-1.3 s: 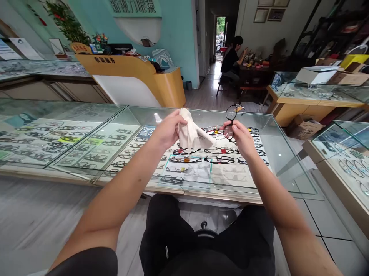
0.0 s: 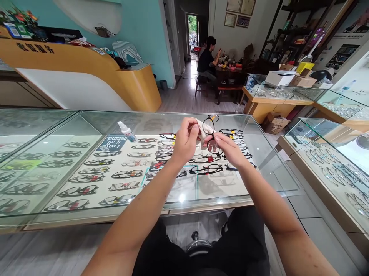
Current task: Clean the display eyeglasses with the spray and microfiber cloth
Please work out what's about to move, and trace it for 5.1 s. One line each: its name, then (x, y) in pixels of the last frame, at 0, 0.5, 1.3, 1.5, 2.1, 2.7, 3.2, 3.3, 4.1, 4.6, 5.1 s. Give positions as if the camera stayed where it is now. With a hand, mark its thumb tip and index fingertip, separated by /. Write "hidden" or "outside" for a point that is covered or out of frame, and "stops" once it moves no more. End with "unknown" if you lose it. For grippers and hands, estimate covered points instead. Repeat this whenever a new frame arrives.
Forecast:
black round-framed eyeglasses: (212, 135) (209, 137) (209, 138) (207, 140) (209, 140) (215, 85) (205, 93) (204, 92) (192, 93) (193, 92) (187, 93)
white microfiber cloth: (202, 135) (202, 136) (206, 134) (205, 135) (205, 136) (199, 75) (193, 95) (194, 90) (184, 89) (184, 88) (179, 86)
left hand: (199, 124)/(199, 128) (210, 129)/(198, 128) (214, 135)/(208, 134) (208, 127)/(203, 134) (213, 130)/(207, 135) (221, 72)/(201, 72) (194, 73)/(192, 88) (199, 77)/(195, 84) (194, 79)/(188, 84) (186, 74)/(186, 81) (175, 67)/(181, 84)
right hand: (214, 137)/(206, 143) (212, 142)/(203, 150) (212, 141)/(204, 151) (208, 143)/(202, 155) (210, 143)/(206, 155) (214, 86)/(209, 107) (205, 91)/(198, 105) (204, 90)/(197, 104) (192, 93)/(186, 104) (192, 90)/(185, 100) (185, 93)/(179, 104)

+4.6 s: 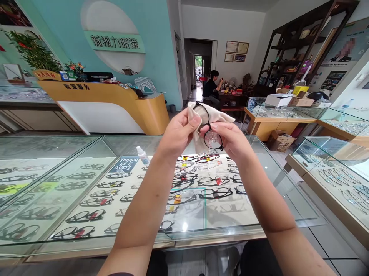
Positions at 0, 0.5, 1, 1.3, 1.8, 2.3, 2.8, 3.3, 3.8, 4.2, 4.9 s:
black round-framed eyeglasses: (208, 126) (204, 127) (202, 132) (223, 138) (241, 150) (229, 148) (219, 119) (217, 117) (214, 119) (219, 118) (218, 120)
white microfiber cloth: (201, 123) (198, 122) (201, 125) (203, 134) (213, 169) (223, 172) (223, 146) (215, 148) (218, 152) (220, 149) (223, 148)
left hand: (205, 115)/(202, 117) (197, 112)/(198, 119) (188, 99)/(197, 119) (194, 103)/(202, 121) (226, 142)/(215, 154) (226, 161)/(216, 161) (225, 133)/(223, 130) (226, 127)/(218, 129) (228, 136)/(222, 130) (224, 131)/(221, 130) (230, 132)/(222, 127)
right hand: (208, 125)/(202, 132) (204, 129)/(197, 135) (201, 133)/(195, 138) (224, 142)/(215, 147) (245, 152)/(241, 153) (237, 153)/(233, 165) (231, 119)/(227, 117) (217, 118)/(217, 122) (218, 118)/(217, 123) (220, 117)/(219, 122) (221, 117)/(219, 121)

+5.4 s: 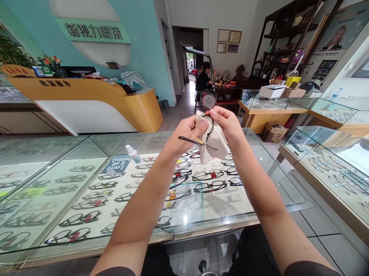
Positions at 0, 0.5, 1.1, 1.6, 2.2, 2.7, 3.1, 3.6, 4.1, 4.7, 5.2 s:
black round-framed eyeglasses: (207, 113) (205, 115) (208, 113) (204, 115) (206, 113) (206, 113) (216, 110) (214, 136) (216, 131) (210, 116) (206, 114)
white microfiber cloth: (211, 141) (203, 144) (207, 144) (203, 146) (205, 144) (203, 140) (183, 137) (185, 152) (198, 151) (204, 144) (201, 140)
left hand: (213, 122)/(210, 126) (215, 119)/(201, 132) (209, 134)/(208, 127) (212, 121)/(200, 130) (211, 118)/(204, 125) (208, 115)/(202, 128) (189, 110)/(187, 126) (196, 123)/(196, 140) (198, 131)/(202, 142) (208, 124)/(210, 134) (210, 121)/(204, 130)
right hand: (209, 111)/(208, 115) (206, 114)/(208, 119) (209, 111)/(210, 116) (205, 113)/(208, 120) (207, 111)/(209, 117) (207, 110)/(204, 113) (220, 111)/(218, 113) (221, 135)/(212, 138) (222, 134)/(212, 135) (224, 121)/(223, 121) (206, 108)/(201, 115)

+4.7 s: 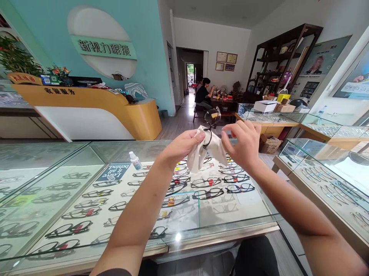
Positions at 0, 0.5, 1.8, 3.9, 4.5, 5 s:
black round-framed eyeglasses: (210, 127) (207, 125) (209, 125) (203, 122) stops
left hand: (209, 134)/(210, 142) (210, 131)/(205, 139) (210, 126)/(206, 137) (206, 125)/(202, 134) (203, 124)/(205, 137) (203, 123)/(204, 135)
right hand: (222, 131)/(221, 132) (207, 121)/(203, 126) (209, 122)/(204, 125) (218, 227)/(242, 243) (207, 123)/(205, 125) (206, 122)/(206, 129)

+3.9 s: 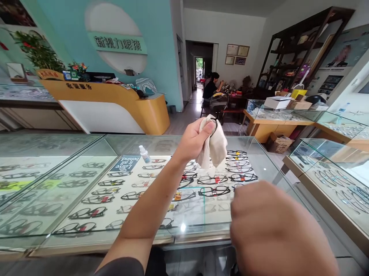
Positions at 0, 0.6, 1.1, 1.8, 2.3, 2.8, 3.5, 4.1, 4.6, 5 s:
black round-framed eyeglasses: (216, 117) (217, 118) (217, 117) (207, 119) (209, 124) (220, 123) (211, 130) (210, 134) (212, 133) (209, 136)
white microfiber cloth: (212, 144) (216, 145) (216, 143) (200, 142) (197, 143) (196, 136) (208, 135) (205, 139) (201, 141) (201, 140)
left hand: (219, 119)/(214, 129) (216, 118)/(216, 132) (216, 117)/(215, 130) (205, 114)/(198, 132) (201, 117)/(197, 131) (193, 111)/(191, 125) (206, 117)/(208, 125) (213, 128)/(207, 128) (211, 126)/(203, 132) (213, 125)/(205, 131)
right hand: (233, 232)/(257, 251) (220, 117)/(216, 120) (218, 116)/(217, 124) (214, 123)/(209, 124) (213, 122)/(210, 124) (221, 123)/(222, 126) (210, 129)/(212, 133) (207, 132)/(215, 139) (209, 132)/(214, 138) (207, 135)/(213, 141)

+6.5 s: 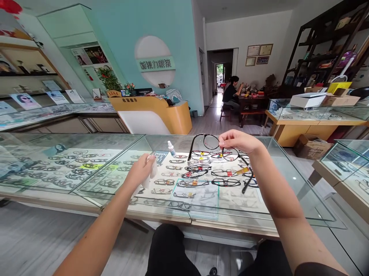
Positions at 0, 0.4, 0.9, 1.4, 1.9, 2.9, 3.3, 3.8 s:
black round-framed eyeglasses: (221, 146) (222, 146) (223, 125) (222, 126) (214, 110) (217, 108) stops
left hand: (154, 156)/(152, 163) (173, 155)/(163, 141) (228, 150)/(233, 150) (218, 131)/(220, 133) (194, 109)/(190, 107) (199, 112)/(198, 107) (212, 118)/(202, 106) (214, 117)/(202, 108)
right hand: (217, 145)/(227, 148) (220, 143)/(227, 147) (221, 122)/(226, 128) (222, 120)/(224, 127) (243, 124)/(234, 121) (239, 111)/(238, 110) stops

